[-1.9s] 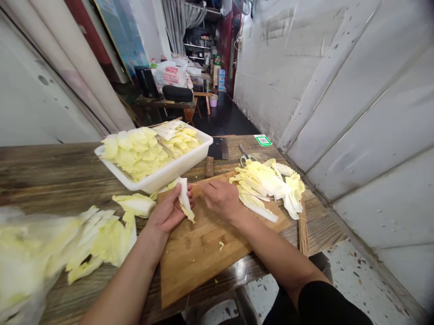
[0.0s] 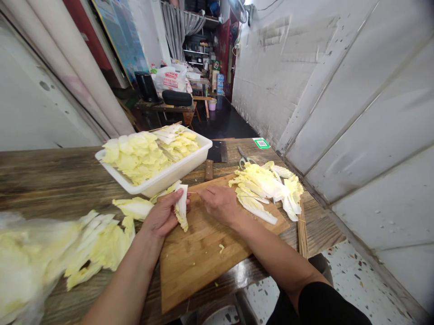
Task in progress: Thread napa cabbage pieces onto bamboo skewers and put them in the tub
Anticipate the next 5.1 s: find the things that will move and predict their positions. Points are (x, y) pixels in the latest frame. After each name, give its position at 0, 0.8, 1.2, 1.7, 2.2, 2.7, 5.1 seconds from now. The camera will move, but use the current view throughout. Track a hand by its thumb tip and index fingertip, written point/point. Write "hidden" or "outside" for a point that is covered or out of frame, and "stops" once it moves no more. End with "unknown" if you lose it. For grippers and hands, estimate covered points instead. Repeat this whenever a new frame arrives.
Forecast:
bamboo skewer: (195, 192) (194, 193) (193, 188) (194, 190) (193, 189) (197, 193) (205, 177)
small frilly cabbage piece: (182, 207) (185, 206) (177, 200) (178, 202) (174, 202) (186, 205) (198, 182)
right hand: (202, 197)/(199, 197) (198, 197)/(196, 196) (200, 192)/(199, 193) (201, 193)/(202, 198) (199, 193)/(196, 191) (200, 194)/(197, 196) (208, 182)/(204, 181)

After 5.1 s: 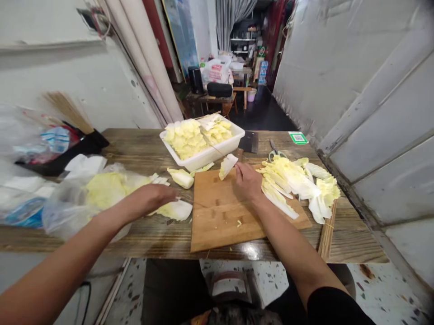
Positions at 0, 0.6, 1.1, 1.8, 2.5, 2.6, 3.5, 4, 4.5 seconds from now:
bamboo skewer: (234, 163) (227, 165) (226, 168) stops
small frilly cabbage piece: (227, 166) (234, 183) (235, 184) (236, 185) stops
right hand: (235, 168)/(233, 167) (244, 170)/(238, 173) (243, 174)/(240, 180) (245, 174)/(241, 180) (244, 174)/(240, 180) (243, 174)/(239, 181) (243, 174)/(242, 183) stops

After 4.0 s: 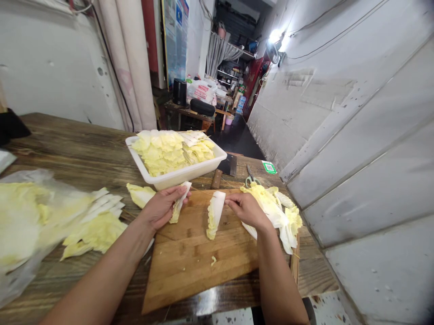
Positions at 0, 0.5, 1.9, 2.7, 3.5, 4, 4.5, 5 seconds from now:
bamboo skewer: (207, 192) (206, 194) (212, 196) (217, 175) (218, 173) (221, 171) (227, 168) (220, 171)
small frilly cabbage piece: (215, 213) (214, 214) (203, 208) (212, 190) (214, 189) (216, 187) (220, 182) (212, 187)
slim frilly cabbage piece: (180, 203) (180, 204) (191, 208) (202, 185) (204, 183) (207, 181) (212, 175) (203, 180)
wide cabbage leaf: (95, 235) (95, 235) (95, 235) (130, 245) (128, 247) (125, 247) (119, 242) (152, 224)
left hand: (191, 189)/(188, 190) (193, 189)/(190, 191) (203, 193)/(201, 191) (131, 249)/(144, 240) (125, 253)/(126, 255) (139, 235)/(146, 230) (136, 253)/(148, 241) unknown
right hand: (227, 201)/(224, 210) (225, 201)/(222, 210) (214, 198)/(206, 199) (226, 187)/(218, 189) (227, 186)/(220, 188) (228, 185)/(222, 186) (232, 183)/(225, 184) (228, 184)/(221, 185)

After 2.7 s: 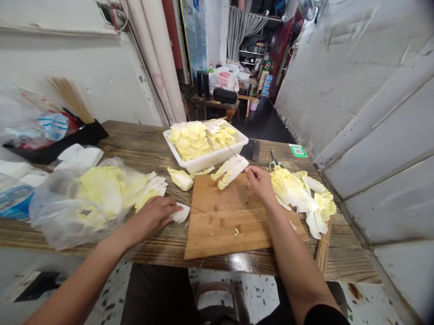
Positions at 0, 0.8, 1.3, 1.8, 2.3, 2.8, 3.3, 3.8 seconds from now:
bamboo skewer: (237, 158) (238, 157) (241, 154) (248, 151) (240, 154) (239, 170) (237, 173) (237, 173)
small frilly cabbage piece: (233, 172) (235, 171) (237, 169) (241, 166) (233, 170) (247, 190) (244, 194) (243, 195)
slim frilly cabbage piece: (224, 168) (226, 167) (229, 164) (233, 159) (224, 163) (236, 186) (233, 191) (232, 192)
wide cabbage leaf: (174, 213) (172, 215) (170, 213) (166, 210) (186, 198) (209, 183) (207, 181) (206, 181)
left hand: (174, 216)/(183, 211) (171, 218)/(172, 220) (178, 206)/(183, 203) (178, 219)/(185, 212) unknown
right hand: (246, 169)/(239, 172) (247, 168)/(241, 171) (249, 167)/(243, 169) (252, 165)/(247, 167) (248, 166)/(242, 168) (255, 177)/(253, 185) (253, 181)/(255, 191) (253, 181)/(253, 191)

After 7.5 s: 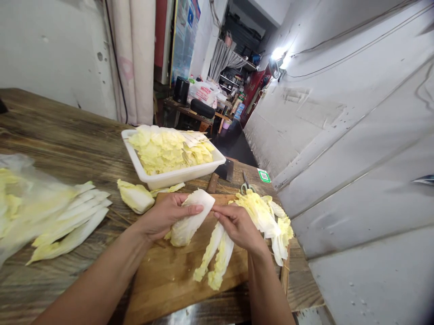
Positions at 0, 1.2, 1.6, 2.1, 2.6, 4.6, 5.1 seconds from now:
bamboo skewer: (214, 209) (215, 204) (213, 201) (208, 202) (223, 189) (187, 207) (181, 210)
small frilly cabbage piece: (222, 260) (217, 237) (220, 221) (211, 219) (218, 213) (206, 200) (198, 203)
slim frilly cabbage piece: (209, 252) (205, 229) (207, 219) (204, 215) (211, 209) hidden hidden
wide cabbage leaf: (191, 218) (185, 212) (190, 211) (193, 211) (202, 199) (198, 184) (192, 187)
left hand: (207, 209)/(207, 209) (202, 203)/(202, 204) (201, 205)/(202, 206) (206, 204)/(205, 202) (206, 208)/(205, 204) (191, 189)/(194, 199) unknown
right hand: (215, 214)/(202, 211) (228, 218)/(237, 231) (228, 211)/(243, 222) (218, 210)/(234, 221) (231, 202)/(235, 213) (192, 216)/(184, 219) (186, 220)/(180, 223)

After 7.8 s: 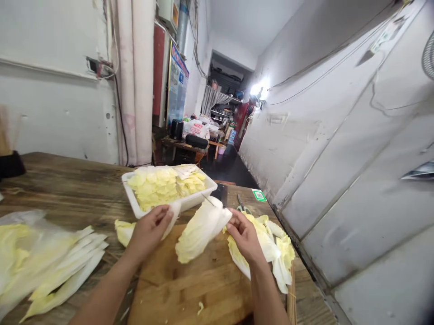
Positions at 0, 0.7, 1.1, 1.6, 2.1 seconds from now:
bamboo skewer: (217, 207) (203, 227) (202, 228) stops
small frilly cabbage piece: (220, 222) (210, 246) (209, 247) (211, 249) (209, 254)
wide cabbage leaf: (199, 230) (191, 246) (191, 248) (192, 251) (191, 254)
narrow white cabbage strip: (172, 218) (168, 228) (169, 228) (170, 229) (176, 233)
left hand: (178, 214)/(178, 211) (173, 219)/(173, 219) (174, 220)/(173, 218) (176, 222)/(178, 220) (181, 225)/(182, 227)
right hand: (226, 220)/(221, 213) (212, 232)/(228, 242) (212, 233)/(227, 243) stops

